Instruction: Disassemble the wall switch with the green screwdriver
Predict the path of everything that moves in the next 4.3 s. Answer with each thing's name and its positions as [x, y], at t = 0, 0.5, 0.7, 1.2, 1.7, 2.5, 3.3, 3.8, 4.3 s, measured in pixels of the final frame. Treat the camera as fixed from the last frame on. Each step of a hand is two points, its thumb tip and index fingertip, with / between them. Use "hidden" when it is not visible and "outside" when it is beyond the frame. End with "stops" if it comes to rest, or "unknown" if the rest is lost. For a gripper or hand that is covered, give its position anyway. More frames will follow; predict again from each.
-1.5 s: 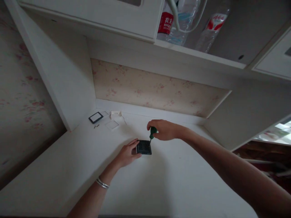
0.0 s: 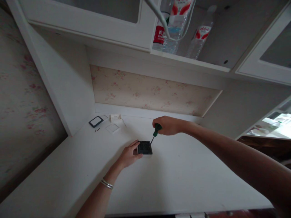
green-handled screwdriver: [156, 133] [149, 133] [146, 135] [146, 134] [147, 134] [148, 133] [149, 132] [149, 132] [144, 137]
right hand: [161, 130]/[156, 130] [153, 133]/[149, 130] [150, 134]/[146, 131] [150, 133]/[146, 130] [151, 133]/[148, 130] [151, 132]/[148, 129] [152, 131]/[149, 128] [150, 132]/[149, 129] [142, 134]/[147, 132]

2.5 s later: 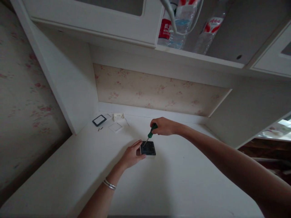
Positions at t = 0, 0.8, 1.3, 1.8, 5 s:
right hand: [155, 133]/[151, 129] [155, 132]/[153, 128] [154, 133]/[153, 129] [145, 135]/[151, 133] [146, 134]/[140, 127]

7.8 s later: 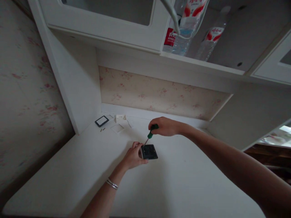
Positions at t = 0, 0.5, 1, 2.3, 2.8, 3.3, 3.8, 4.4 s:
green-handled screwdriver: [151, 134] [163, 137] [162, 154] hidden [161, 144] stops
dark square switch module: [149, 152] [149, 152] [148, 148] stops
white square switch housing: hidden [149, 160] [155, 156] [159, 155] stops
left hand: [147, 163]/[145, 146] [147, 162]/[145, 146] [148, 157]/[144, 142] [145, 146]/[144, 141] stops
right hand: [154, 132]/[150, 132] [169, 139]/[166, 135] [163, 161]/[159, 156] [159, 146]/[153, 143] [158, 148]/[156, 143] [155, 150]/[154, 144] [155, 150]/[155, 145] [157, 150]/[157, 145]

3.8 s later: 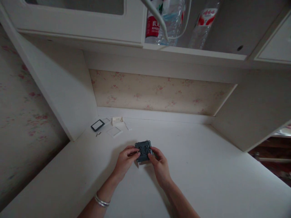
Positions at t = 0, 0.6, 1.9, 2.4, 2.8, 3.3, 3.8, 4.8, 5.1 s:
dark square switch module: [144, 151] [144, 151] [143, 152] [144, 154] [145, 155] [144, 155] [128, 145] [144, 129] [142, 125]
left hand: [140, 153]/[140, 151] [140, 152]/[140, 150] [141, 153]/[139, 154] [141, 153]/[141, 154] [142, 154]/[141, 155] [141, 154]/[140, 154] [126, 144]/[124, 143] [145, 133]/[145, 133] [145, 133]/[146, 133]
right hand: [150, 154]/[151, 148] [152, 154]/[152, 148] [150, 153]/[149, 148] [151, 153]/[149, 151] [151, 154]/[150, 155] [152, 157]/[150, 157] [152, 155]/[151, 155] [149, 156]/[147, 158] [150, 155]/[149, 156]

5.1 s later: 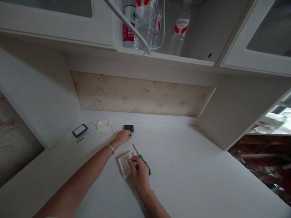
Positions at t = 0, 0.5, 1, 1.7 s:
white square switch housing: [126, 164] [127, 164] [123, 143] [120, 130]
left hand: [131, 137]/[132, 137] [122, 132]/[123, 132] [112, 141]/[113, 140] [111, 139]/[113, 138]
right hand: [131, 161]/[130, 162] [127, 168]/[127, 170] [122, 146]/[122, 147] [121, 131]/[121, 131]

